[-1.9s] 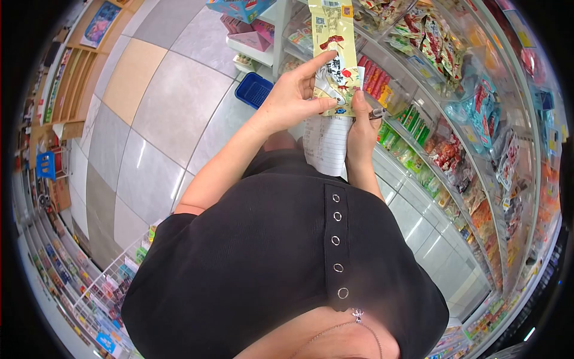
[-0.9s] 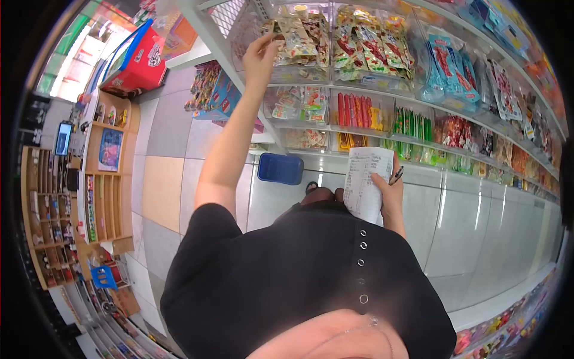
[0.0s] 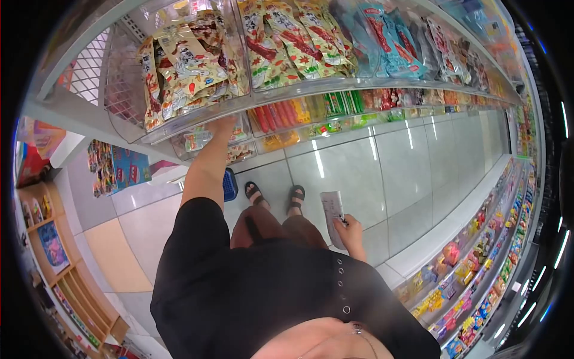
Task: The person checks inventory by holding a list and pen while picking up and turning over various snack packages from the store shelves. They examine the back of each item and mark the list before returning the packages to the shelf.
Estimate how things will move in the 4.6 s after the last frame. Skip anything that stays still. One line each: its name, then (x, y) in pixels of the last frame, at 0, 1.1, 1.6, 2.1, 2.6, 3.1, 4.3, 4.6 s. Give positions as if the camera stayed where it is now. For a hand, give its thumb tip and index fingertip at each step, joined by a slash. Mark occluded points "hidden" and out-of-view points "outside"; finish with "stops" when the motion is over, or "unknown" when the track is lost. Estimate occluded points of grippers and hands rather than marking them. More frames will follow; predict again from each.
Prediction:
handwritten paper list: (333, 218) (340, 237) (367, 255) (363, 250) (360, 254) (357, 253) (333, 217) (344, 212)
black pen: (343, 220) (355, 211) (388, 229) (383, 220) (378, 224) (375, 223) (349, 204) (351, 204)
green and white chicken packet: (235, 128) (320, 253) (356, 276) (355, 269) (349, 272) (343, 269) (293, 217) (221, 141)
left hand: (235, 118)/(221, 109) (298, 241)/(319, 234) (339, 278)/(330, 258) (344, 282)/(335, 260) (344, 290)/(335, 265) (341, 289)/(333, 265) (293, 228)/(289, 228) (221, 151)/(221, 161)
right hand: (337, 221)/(342, 220) (337, 222)/(331, 219) (367, 249)/(359, 240) (366, 233)/(356, 229) (360, 237)/(351, 234) (357, 236)/(347, 234) (334, 212)/(330, 207) (343, 208)/(341, 201)

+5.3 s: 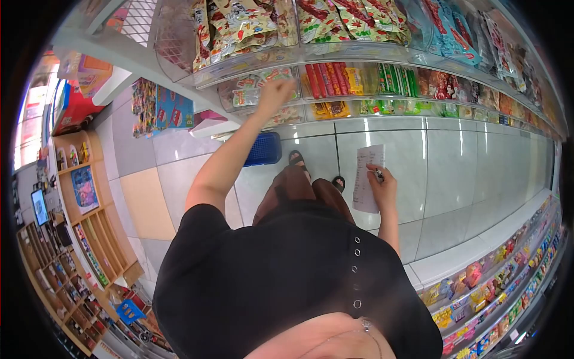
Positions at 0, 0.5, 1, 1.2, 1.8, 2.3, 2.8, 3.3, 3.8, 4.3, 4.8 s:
handwritten paper list: (368, 179) (380, 207) (397, 184) (391, 171) (381, 200) (383, 202) (379, 203) (382, 194) (396, 190) (397, 203) (399, 201)
black pen: (378, 174) (390, 211) (411, 181) (418, 159) (412, 180) (412, 183) (408, 183) (403, 175) (411, 187) (413, 204) (416, 203)
red sausage stick: (311, 81) (311, 74) (346, 112) (365, 153) (355, 209) (357, 209) (353, 210) (365, 189) (325, 85) (314, 74) hidden
left hand: (293, 84)/(292, 88) (310, 73)/(294, 66) (330, 116)/(338, 122) (342, 163)/(350, 153) (341, 228)/(338, 213) (344, 227)/(340, 211) (339, 227)/(337, 210) (351, 204)/(346, 190) (324, 93)/(324, 97) (319, 82)/(313, 81) (345, 84)/(337, 85)
right hand: (371, 173)/(371, 166) (384, 205)/(387, 200) (400, 178)/(400, 171) (399, 165)/(394, 158) (386, 195)/(381, 181) (389, 197)/(382, 185) (385, 196)/(379, 184) (384, 184)/(379, 179) (399, 185)/(397, 183) (403, 198)/(403, 196) (406, 197)/(406, 195)

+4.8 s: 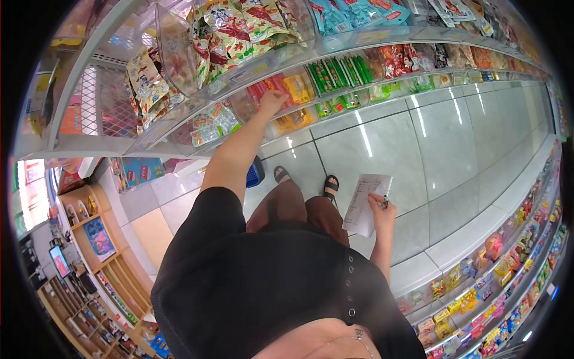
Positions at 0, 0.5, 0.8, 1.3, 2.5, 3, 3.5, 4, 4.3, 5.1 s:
handwritten paper list: (365, 205) (366, 209) (364, 202) (334, 195) (326, 200) (320, 205) (324, 205) (319, 212) (314, 203) (349, 189)
black pen: (385, 202) (382, 207) (380, 197) (356, 174) (362, 197) (355, 205) (355, 203) (359, 203) (355, 198) (383, 184)
small yellow snack packet: (297, 89) (298, 87) (287, 111) (294, 175) (256, 183) (260, 184) (285, 195) (288, 215) (274, 216) (262, 221)
left hand: (287, 96)/(281, 99) (299, 85)/(294, 88) (278, 109)/(279, 106) (290, 161)/(293, 157) (248, 177)/(245, 153) (256, 176)/(265, 167) (288, 190)/(293, 183) (285, 190)/(298, 183) (296, 205)/(297, 195) (231, 198)/(267, 191)
right hand: (371, 199)/(372, 196) (371, 204)/(372, 201) (369, 195)/(369, 193) (334, 182)/(333, 177) (331, 208)/(332, 176) (323, 219)/(322, 191) (324, 216)/(325, 191) (329, 219)/(327, 193) (330, 203)/(325, 189) (367, 185)/(367, 177)

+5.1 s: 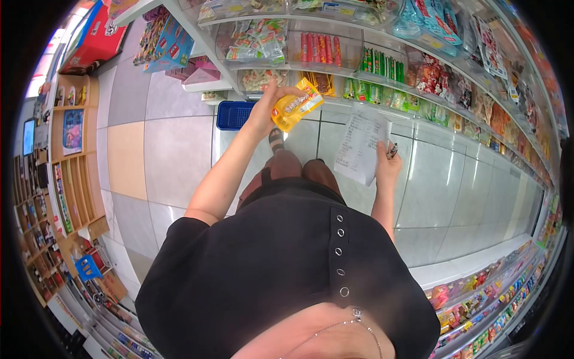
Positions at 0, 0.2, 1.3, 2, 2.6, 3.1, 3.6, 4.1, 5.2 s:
handwritten paper list: (361, 144) (356, 144) (373, 170) (381, 176) (394, 165) (416, 154) (417, 153) (418, 167) (408, 198)
black pen: (393, 151) (388, 149) (396, 178) (399, 192) (413, 182) (433, 162) (434, 155) (433, 172) (414, 213)
small yellow snack packet: (297, 104) (303, 112) (324, 72) (346, 56) stops
left hand: (272, 79)/(303, 94) (278, 83)/(309, 102) (324, 71)/(320, 74) (345, 63)/(343, 64) (333, 67)/(329, 68) (370, 82)/(369, 80) (545, 232)/(538, 213) (466, 144)/(461, 139) (345, 53)/(341, 48)
right hand: (380, 144)/(381, 140) (375, 143)/(376, 139) (384, 172)/(387, 171) (390, 180)/(392, 185) (404, 170)/(405, 174) (425, 156)/(425, 158) (426, 151)/(425, 153) (426, 167)/(426, 168) (414, 201)/(412, 203)

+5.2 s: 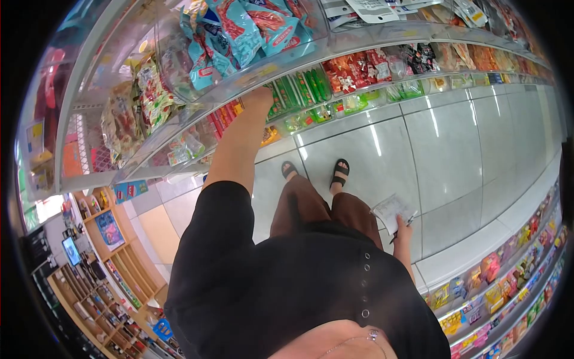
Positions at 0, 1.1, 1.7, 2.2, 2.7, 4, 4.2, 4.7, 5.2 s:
handwritten paper list: (393, 214) (373, 172) (340, 199) (335, 216) (333, 214) (351, 200) (351, 196) (349, 194) (367, 178)
black pen: (404, 228) (390, 170) (366, 185) (348, 203) (360, 194) (376, 187) (375, 183) (373, 182) (383, 167)
green sausage stick: (273, 99) (298, 157) (307, 192) (302, 193) (309, 216) (325, 197) (326, 193) (328, 190) (280, 137)
left hand: (261, 92)/(257, 88) (266, 157)/(276, 150) (282, 200)/(285, 184) (289, 196)/(299, 179) (315, 210)/(318, 207) (300, 206)/(307, 196) (300, 200)/(305, 193) (304, 196)/(303, 194) (275, 140)/(287, 147)
right hand: (399, 216)/(400, 216) (380, 172)/(389, 158) (339, 197)/(335, 181) (328, 219)/(326, 201) (335, 209)/(330, 194) (351, 195)/(348, 186) (351, 193)/(348, 183) (349, 190)/(346, 180) (367, 173)/(389, 146)

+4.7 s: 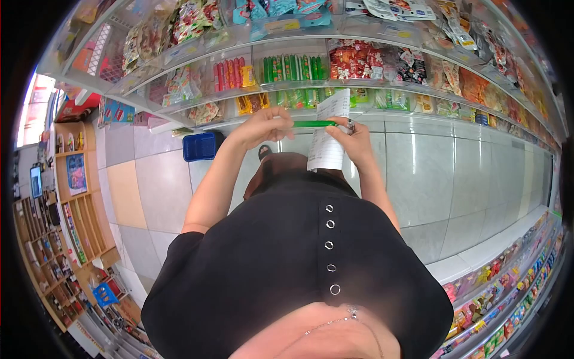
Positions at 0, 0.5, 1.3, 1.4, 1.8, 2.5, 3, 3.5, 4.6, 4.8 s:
handwritten paper list: (328, 135) (344, 140) (364, 192) (366, 196) (372, 213) (424, 208) (421, 137) (408, 132) (445, 173) (450, 177)
black pen: (351, 128) (360, 134) (381, 195) (383, 201) (388, 222) (438, 210) (434, 141) (425, 107) (458, 151) (462, 156)
green sausage stick: (311, 124) (279, 88) hidden hidden hidden hidden hidden hidden hidden hidden
red snack pouch: hidden hidden hidden hidden hidden (332, 61) (345, 58) (404, 96) (440, 139) (444, 144)
left hand: (290, 121)/(288, 122) (273, 89)/(281, 98) (215, 129)/(191, 110) (195, 195)/(168, 167) (238, 244)/(222, 220) (345, 74)/(326, 69) (355, 61)/(344, 55) (401, 93)/(402, 87) (444, 152)/(431, 123) (446, 158)/(434, 126)
right hand: (329, 130)/(328, 123) (346, 135)/(368, 118) (370, 177)/(369, 180) (375, 184)/(377, 187) (380, 209)/(385, 214) (432, 206)/(432, 209) (428, 140)/(433, 133) (414, 111)/(406, 110) (446, 155)/(441, 153) (450, 159)/(446, 157)

